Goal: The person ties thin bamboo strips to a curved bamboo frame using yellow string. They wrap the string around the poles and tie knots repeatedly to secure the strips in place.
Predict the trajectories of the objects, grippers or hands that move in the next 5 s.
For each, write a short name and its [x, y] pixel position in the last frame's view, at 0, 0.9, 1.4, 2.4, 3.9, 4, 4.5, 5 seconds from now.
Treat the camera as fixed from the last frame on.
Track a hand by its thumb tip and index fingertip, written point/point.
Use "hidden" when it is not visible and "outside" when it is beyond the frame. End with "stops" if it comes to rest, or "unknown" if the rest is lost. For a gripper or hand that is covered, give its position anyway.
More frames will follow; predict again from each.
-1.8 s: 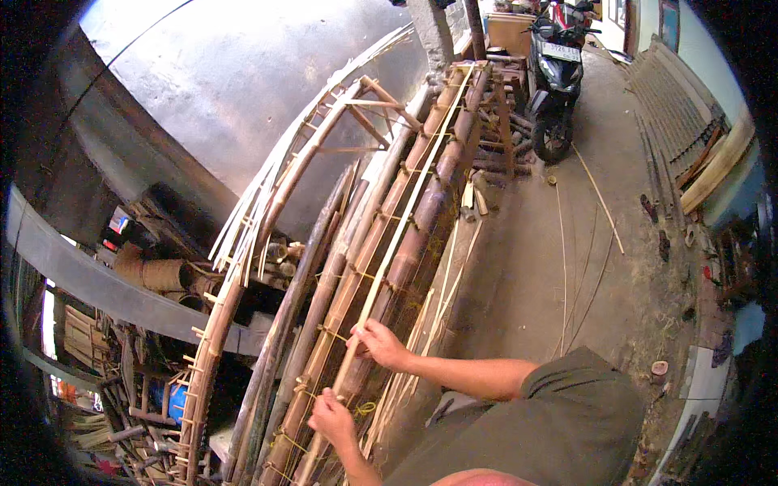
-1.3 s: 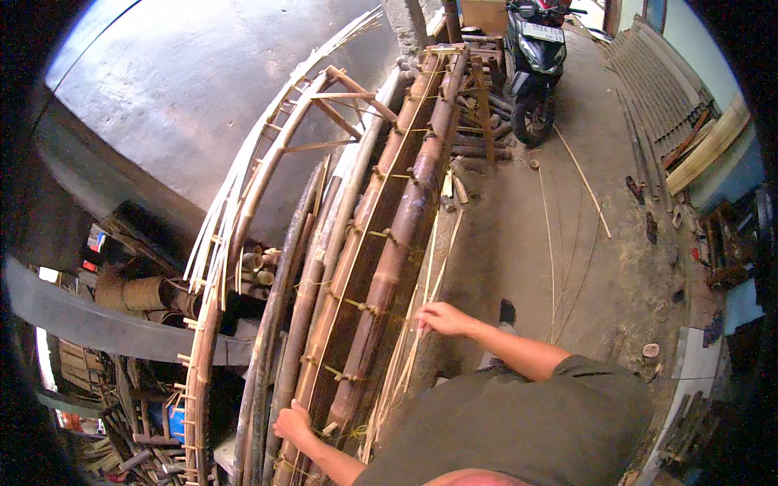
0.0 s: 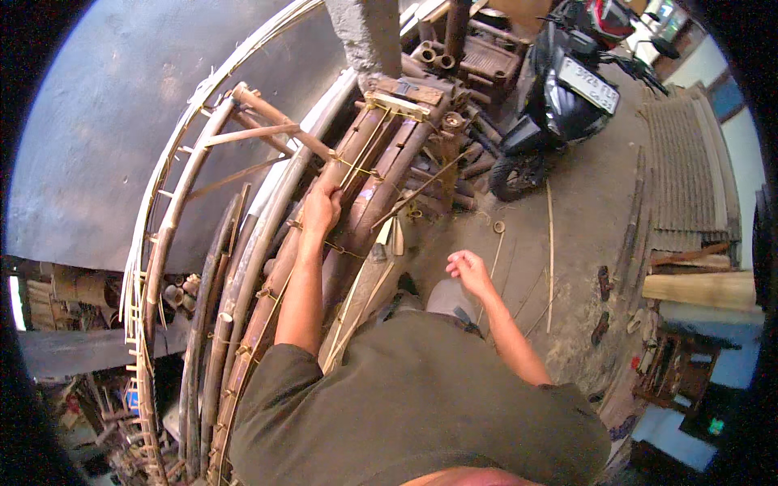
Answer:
long thin bamboo strip: [284, 289] [302, 252] stops
yellow string: [391, 112] [391, 112] [391, 112] [406, 97] [408, 131] [403, 123] [402, 110] [396, 115]
left hand: [339, 194]/[337, 187] [357, 181]/[355, 181] [323, 143]/[332, 149] [378, 112]/[352, 97] [346, 78]/[351, 83] [339, 93]/[337, 98] [177, 197]/[177, 199] [310, 242]/[307, 241]
right hand: [453, 258]/[448, 261] [312, 158]/[326, 156] [388, 219]/[404, 221] [471, 91]/[458, 93] [429, 133]/[434, 139] [430, 142]/[440, 146] [456, 145]/[447, 145] [361, 215]/[353, 223]

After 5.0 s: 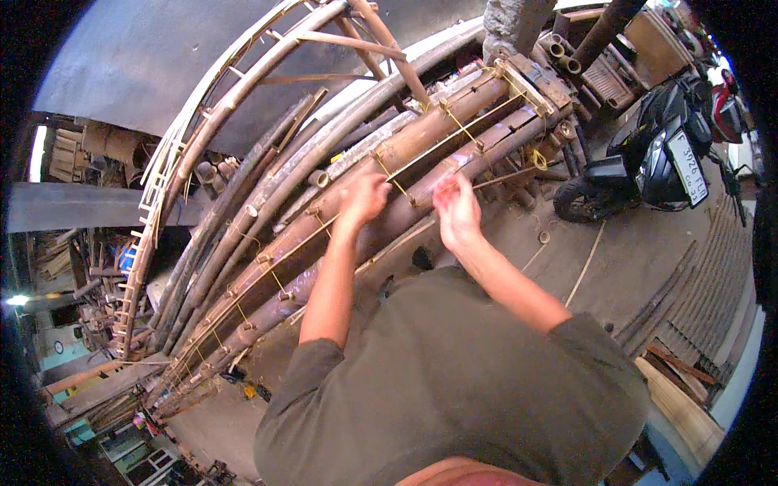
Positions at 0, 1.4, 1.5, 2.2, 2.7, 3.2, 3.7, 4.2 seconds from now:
yellow string: [275, 277] [275, 277] [275, 277] [275, 277] [275, 277] [276, 277] [252, 264] [276, 276]
left hand: [380, 179]/[376, 176] [202, 147]/[197, 142] [190, 171]/[179, 166] [327, 217]/[329, 212] [306, 180]/[314, 180] [265, 243]/[267, 242] [277, 254]/[281, 247] [256, 218]/[264, 218]
right hand: [449, 179]/[437, 183] [513, 272]/[500, 272] [487, 279]/[475, 277] [291, 192]/[312, 191] [338, 291]/[356, 293] [309, 295]/[304, 294] [247, 249]/[262, 247] [295, 326]/[307, 323]

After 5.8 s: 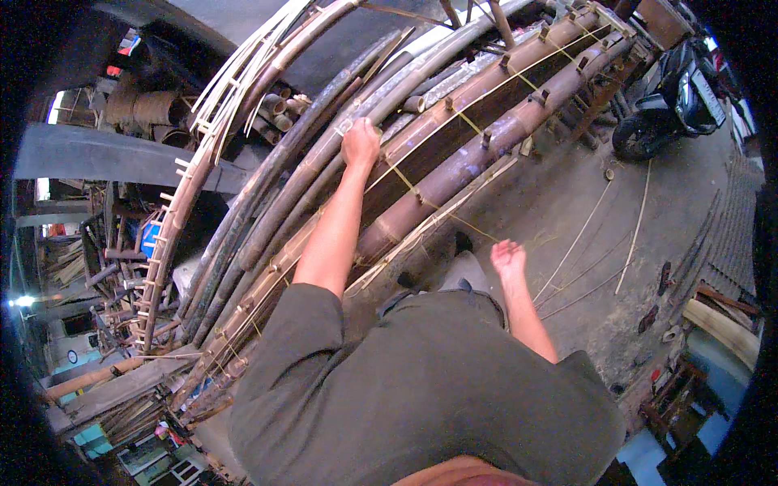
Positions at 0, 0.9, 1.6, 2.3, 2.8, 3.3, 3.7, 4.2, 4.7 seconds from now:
yellow string: hidden [288, 222] [339, 238] [343, 230] stops
yellow string: [285, 281] [285, 281] [285, 273] [285, 264] [292, 287] stops
yellow string: hidden [252, 323] [252, 323] [252, 323] [252, 323] [252, 323] [258, 327] [217, 345] [260, 324]
left hand: [368, 123]/[366, 126] [332, 225]/[332, 219] [308, 182]/[310, 186] [296, 262]/[295, 254] [268, 253]/[276, 249] [174, 240]/[173, 235] [255, 310]/[256, 302] [253, 315]/[244, 302] [252, 311]/[256, 308]
right hand: [514, 240]/[506, 242] [286, 225]/[310, 238] [351, 301]/[356, 295] [260, 254]/[281, 241] [301, 329]/[317, 328] [334, 310]/[327, 304] [290, 339]/[283, 342] [216, 331]/[227, 317] [278, 363]/[293, 362]

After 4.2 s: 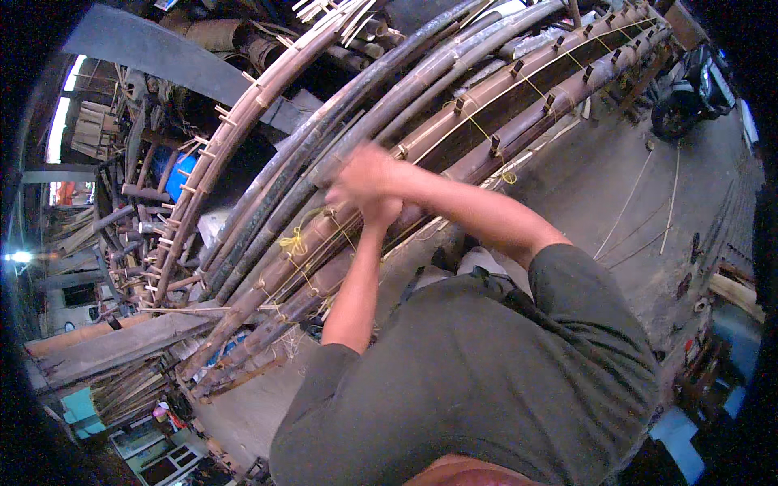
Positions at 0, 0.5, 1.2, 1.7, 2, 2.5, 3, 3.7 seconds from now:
yellow string: [334, 219] [411, 189] [411, 178] [411, 178] [411, 178] [411, 178] [411, 187] [338, 244]
yellow string: [301, 267] [301, 267] [344, 241] [283, 281] [297, 242] [332, 242] [336, 232] [284, 291]
left hand: [400, 177]/[387, 162] [396, 175]/[395, 178] [329, 216]/[329, 212] [340, 234]/[335, 230] [344, 230]/[347, 223] [312, 174]/[319, 171] [277, 203]/[282, 198] [320, 267]/[313, 262]
right hand: [336, 197]/[351, 185] [425, 250]/[441, 252] [392, 282]/[392, 275] [299, 278]/[315, 259] [297, 231]/[314, 228] [363, 301]/[376, 294] [413, 245]/[416, 232] [322, 276]/[319, 285]

